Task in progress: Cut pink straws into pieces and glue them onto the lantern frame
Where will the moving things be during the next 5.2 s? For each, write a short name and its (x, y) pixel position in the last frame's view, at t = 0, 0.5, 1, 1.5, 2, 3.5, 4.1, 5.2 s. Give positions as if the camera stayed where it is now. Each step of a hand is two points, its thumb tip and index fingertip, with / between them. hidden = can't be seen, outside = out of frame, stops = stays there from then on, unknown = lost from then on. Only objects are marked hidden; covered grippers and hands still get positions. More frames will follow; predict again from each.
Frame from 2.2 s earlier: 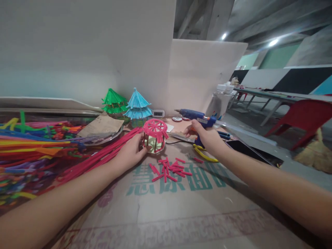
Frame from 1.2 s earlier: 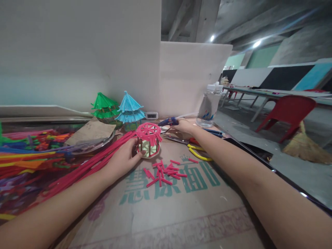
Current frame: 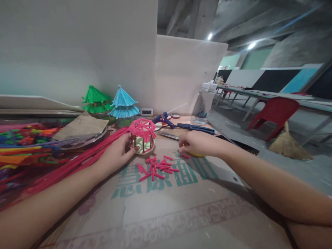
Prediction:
short pink straw piece: (185, 156) (174, 150) (158, 141) (158, 140) (158, 140) hidden hidden hidden
left hand: (139, 146)/(137, 142) (138, 147)/(138, 140) (139, 148)/(139, 138) (139, 147)/(140, 137) (140, 148)/(141, 136) (138, 149)/(143, 138) stops
right hand: (181, 150)/(182, 151) (174, 151)/(172, 150) (160, 138)/(162, 140) (161, 140)/(166, 144) (159, 143)/(165, 148) (153, 154)/(148, 141) (152, 155)/(150, 141) (154, 152)/(151, 137)

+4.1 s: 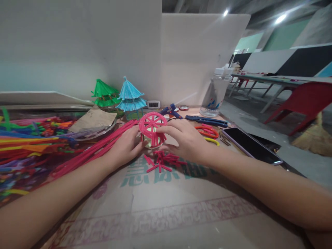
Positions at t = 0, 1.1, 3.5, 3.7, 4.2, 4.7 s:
blue hot glue gun: (170, 110) (170, 110) (169, 110) (169, 110) (183, 96) hidden
left hand: (147, 141)/(150, 129) (147, 141)/(151, 130) (146, 142)/(148, 136) (146, 142)/(148, 136) (145, 139)/(147, 134) (144, 137)/(145, 130)
right hand: (158, 147)/(156, 133) (160, 144)/(157, 129) (176, 115)/(177, 110) (170, 117)/(171, 115) (175, 103)/(174, 106) unknown

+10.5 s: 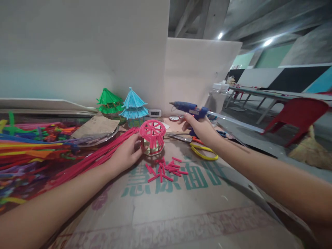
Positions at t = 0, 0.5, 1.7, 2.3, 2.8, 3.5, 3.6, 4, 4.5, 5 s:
blue hot glue gun: (191, 110) (169, 120) stops
short pink straw piece: hidden hidden (178, 122) (167, 143) (167, 144) hidden hidden hidden hidden hidden
right hand: (183, 113)/(181, 121) (169, 125)/(170, 125) (180, 128)/(177, 124) (171, 148)/(174, 154) (169, 148)/(176, 155) (166, 151)/(171, 150) (166, 152)/(164, 141) (165, 151)/(161, 143) (163, 154)/(161, 143) (166, 150)/(160, 139)

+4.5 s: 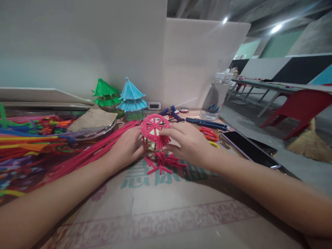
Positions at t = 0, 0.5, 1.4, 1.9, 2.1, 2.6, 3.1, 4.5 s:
left hand: (150, 143)/(152, 131) (149, 143)/(152, 134) (147, 141)/(149, 137) (146, 141)/(147, 131) (147, 142)/(149, 135) (147, 142)/(149, 130) stops
right hand: (161, 146)/(159, 135) (165, 142)/(159, 131) (165, 140)/(159, 125) (171, 135)/(170, 129) (171, 137)/(170, 126) (164, 152)/(161, 134) (165, 147)/(161, 133) (171, 138)/(170, 141)

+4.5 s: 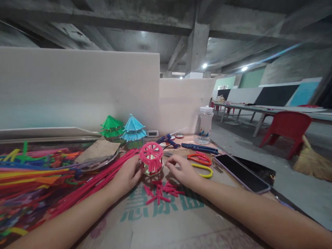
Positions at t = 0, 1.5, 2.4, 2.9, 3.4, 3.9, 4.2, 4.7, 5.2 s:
right hand: (167, 164)/(166, 167) (158, 167)/(164, 180) (157, 177)/(164, 180) (158, 174)/(155, 162) (158, 177)/(158, 159) (159, 181)/(160, 182) stops

